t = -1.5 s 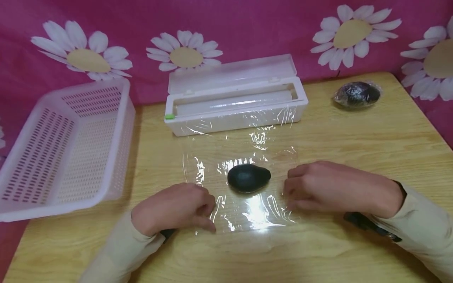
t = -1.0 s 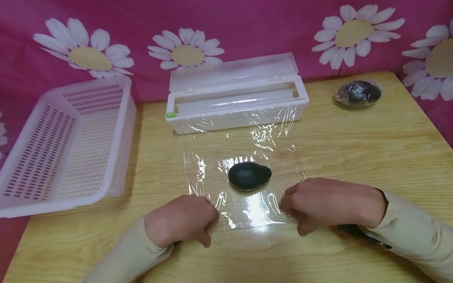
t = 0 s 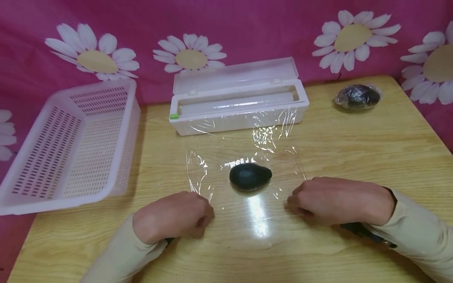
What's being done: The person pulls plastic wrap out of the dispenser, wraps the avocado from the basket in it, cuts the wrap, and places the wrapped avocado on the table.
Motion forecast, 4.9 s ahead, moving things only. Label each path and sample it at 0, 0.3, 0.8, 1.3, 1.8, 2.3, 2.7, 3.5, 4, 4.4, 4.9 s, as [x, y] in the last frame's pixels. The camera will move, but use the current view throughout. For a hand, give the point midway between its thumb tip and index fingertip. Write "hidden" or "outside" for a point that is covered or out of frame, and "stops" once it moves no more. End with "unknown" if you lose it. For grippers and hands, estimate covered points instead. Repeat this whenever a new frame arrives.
clear plastic wrap sheet: [246, 167] [245, 165] [245, 162] [245, 160] [245, 154] [246, 153] [245, 153] [244, 152] [245, 155] [245, 155] [242, 152]
left hand: [198, 222] [200, 219] [201, 215] [202, 207] [209, 184] [214, 163] [224, 155] [241, 155] [244, 153] [245, 150] [235, 152]
right hand: [300, 213] [300, 212] [302, 202] [306, 191] [305, 174] [289, 161] [270, 158] [252, 161] [244, 167] [241, 161] [244, 157]

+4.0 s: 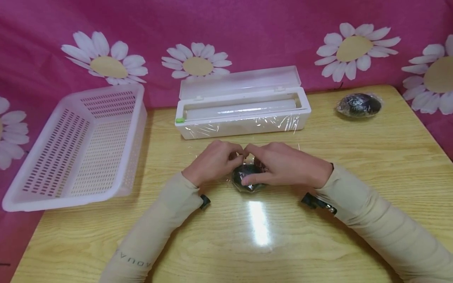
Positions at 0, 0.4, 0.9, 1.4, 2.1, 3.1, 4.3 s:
dark green avocado: [250, 178] [251, 175] [251, 173] [253, 171] [253, 166] [252, 161] [253, 151]
clear plastic wrap sheet: [248, 159] [248, 159] [245, 156] [248, 154] [249, 151] [249, 147] [250, 142]
left hand: [247, 157] [247, 154] [238, 156] [252, 171] [253, 166] [251, 162] [246, 152]
right hand: [247, 170] [244, 165] [247, 161] [248, 155] [256, 144] [256, 163] [261, 152]

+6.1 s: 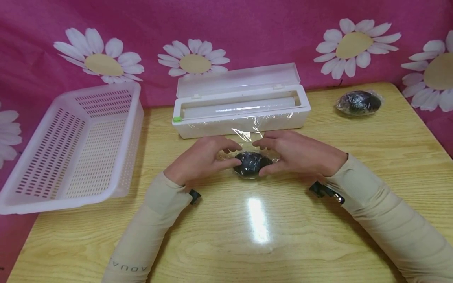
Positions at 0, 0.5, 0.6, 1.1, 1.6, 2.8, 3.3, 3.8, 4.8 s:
green sliding cutter tab: [177, 119] [177, 119] [177, 119] [177, 119] hidden hidden [177, 118] [182, 119] [192, 119]
left hand: [244, 157] [244, 156] [243, 155] [230, 143] [207, 132] [186, 121] [181, 120] [183, 121] [192, 119]
right hand: [258, 159] [259, 157] [259, 155] [274, 128] [286, 114] [294, 107] [300, 111] stops

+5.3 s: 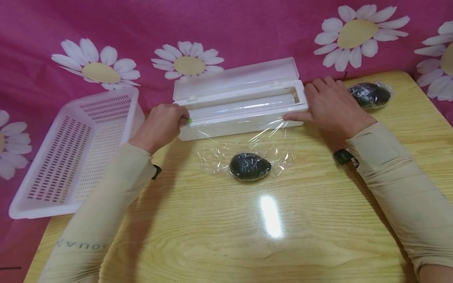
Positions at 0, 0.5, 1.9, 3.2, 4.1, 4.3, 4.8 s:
green sliding cutter tab: [190, 120] [192, 120] [219, 116] [235, 113] [249, 111] [251, 111] [257, 110]
left hand: [192, 121] [195, 121] [221, 118] [236, 116] [248, 113] stops

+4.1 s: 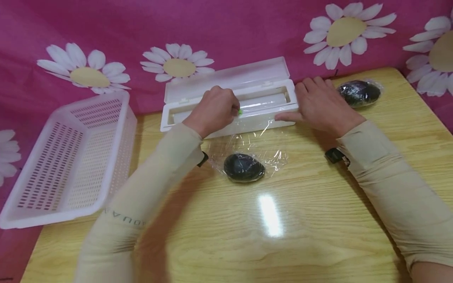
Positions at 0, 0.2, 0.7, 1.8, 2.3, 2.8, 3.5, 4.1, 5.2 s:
green sliding cutter tab: [240, 112] [242, 111] [248, 111] [259, 108] [261, 109] [263, 107] [267, 106] [294, 103] [293, 102]
left hand: [239, 113] [241, 113] [241, 113] [257, 110] [258, 112] [261, 111] [265, 110] [286, 108] [246, 105]

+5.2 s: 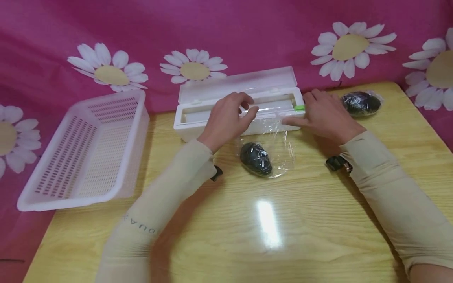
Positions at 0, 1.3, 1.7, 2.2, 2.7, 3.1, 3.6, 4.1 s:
dark green avocado: [256, 159] [252, 160] [248, 160] [245, 159] stops
clear plastic wrap sheet: [265, 151] [254, 149] [249, 147] [245, 145] [244, 146] [245, 151] [244, 155] [244, 159]
left hand: [256, 108] [243, 141] [245, 150] [245, 153] [245, 148] [246, 149] [245, 151] [247, 158]
right hand: [294, 114] [279, 146] [273, 153] [269, 154] [253, 148] [252, 144] [253, 147] [256, 150]

